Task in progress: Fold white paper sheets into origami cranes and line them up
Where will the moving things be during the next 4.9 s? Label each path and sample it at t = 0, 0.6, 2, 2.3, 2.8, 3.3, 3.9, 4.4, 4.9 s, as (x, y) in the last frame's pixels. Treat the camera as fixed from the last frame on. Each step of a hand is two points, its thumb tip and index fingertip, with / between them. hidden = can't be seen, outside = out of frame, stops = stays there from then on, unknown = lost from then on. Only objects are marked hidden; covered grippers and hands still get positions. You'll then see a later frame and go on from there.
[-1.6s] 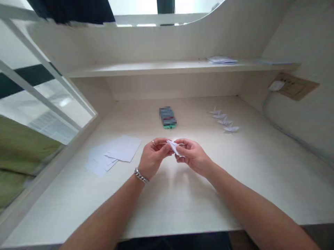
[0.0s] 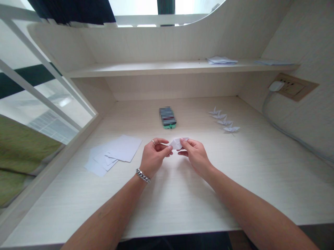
partly folded white origami paper: (177, 144) (182, 142) (173, 143) (172, 150) (174, 151) (173, 152) (173, 153) (175, 152) (175, 149)
left hand: (174, 147)/(168, 143) (172, 149)/(167, 145) (175, 146)/(172, 152) (175, 149)/(172, 144) (176, 149)/(174, 150) (174, 148)/(173, 152) (176, 150)/(174, 153) (176, 150)/(173, 150) (176, 152)/(172, 147)
right hand: (180, 138)/(176, 145) (181, 137)/(182, 144) (173, 147)/(174, 151) (173, 154)/(177, 159) (173, 151)/(174, 149) (174, 148)/(175, 152) (173, 149)/(176, 152) (174, 149)/(174, 151) (176, 146)/(175, 147)

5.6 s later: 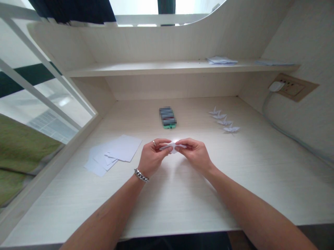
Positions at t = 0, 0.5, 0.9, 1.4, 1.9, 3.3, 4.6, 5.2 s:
left hand: (175, 148)/(172, 143) (176, 150)/(173, 148) stops

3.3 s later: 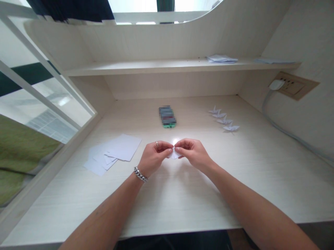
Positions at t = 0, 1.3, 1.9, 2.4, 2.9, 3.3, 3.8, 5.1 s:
right hand: (174, 149)/(175, 149) (173, 149)/(175, 144) (176, 149)/(175, 143) (177, 149)/(177, 144) (179, 154)/(176, 148) (178, 151)/(177, 144) (181, 149)/(178, 141) (174, 150)/(174, 150)

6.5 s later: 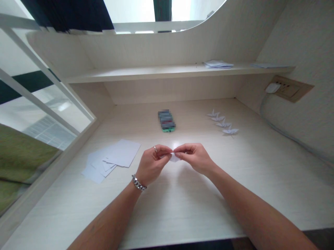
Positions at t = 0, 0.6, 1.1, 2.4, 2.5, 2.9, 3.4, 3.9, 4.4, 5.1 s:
left hand: (173, 156)/(172, 153) (173, 155)/(169, 152) (174, 156)/(171, 151) (172, 154)/(167, 151) (172, 154)/(168, 152) (171, 157)/(172, 155) (174, 157)/(174, 158) (167, 151)/(166, 153) (170, 159)/(172, 159) (174, 158)/(173, 151)
right hand: (175, 155)/(172, 154) (174, 154)/(173, 153) (175, 154)/(173, 156) (177, 154)/(173, 154) (175, 155)/(173, 157) (176, 157)/(175, 160) (176, 157)/(175, 159) (186, 150)/(184, 153) (177, 158)/(177, 161) (176, 155)/(175, 157)

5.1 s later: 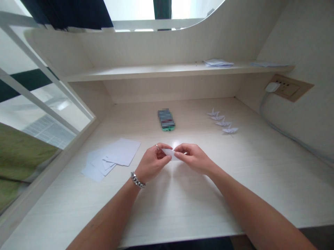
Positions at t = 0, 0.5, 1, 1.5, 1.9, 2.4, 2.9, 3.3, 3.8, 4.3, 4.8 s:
left hand: (173, 157)/(172, 150) (173, 153)/(168, 141) (174, 153)/(174, 150) (173, 152)/(171, 147) (175, 154)/(173, 151) (173, 154)/(172, 153) (172, 156)/(173, 155) (174, 154)/(173, 152) (175, 155)/(173, 152) (174, 153)/(172, 151) (173, 154)/(169, 152)
right hand: (175, 154)/(174, 156) (175, 155)/(175, 158) (176, 150)/(173, 146) (176, 151)/(173, 147) (174, 153)/(172, 151) (174, 154)/(172, 152) (174, 151)/(173, 152) (173, 153)/(173, 151) (173, 154)/(173, 152) (174, 153)/(174, 152) (175, 154)/(175, 150)

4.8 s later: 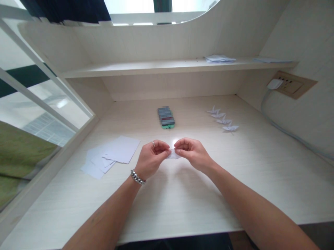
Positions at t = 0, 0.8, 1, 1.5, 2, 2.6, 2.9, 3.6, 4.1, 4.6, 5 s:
partly folded white origami paper: (173, 153) (173, 155) (174, 157) (173, 156) (174, 155) (172, 154) (172, 150) (175, 146) (172, 149) (172, 152) (172, 152)
right hand: (175, 152)/(174, 147) (174, 155)/(173, 150) (177, 155)/(174, 152) (176, 155)/(176, 151) (178, 153)/(176, 149) (176, 152)/(175, 146) (181, 143)/(179, 142) (174, 147)/(171, 147) (173, 151)/(172, 154) (172, 152)/(172, 152) (172, 154)/(172, 152)

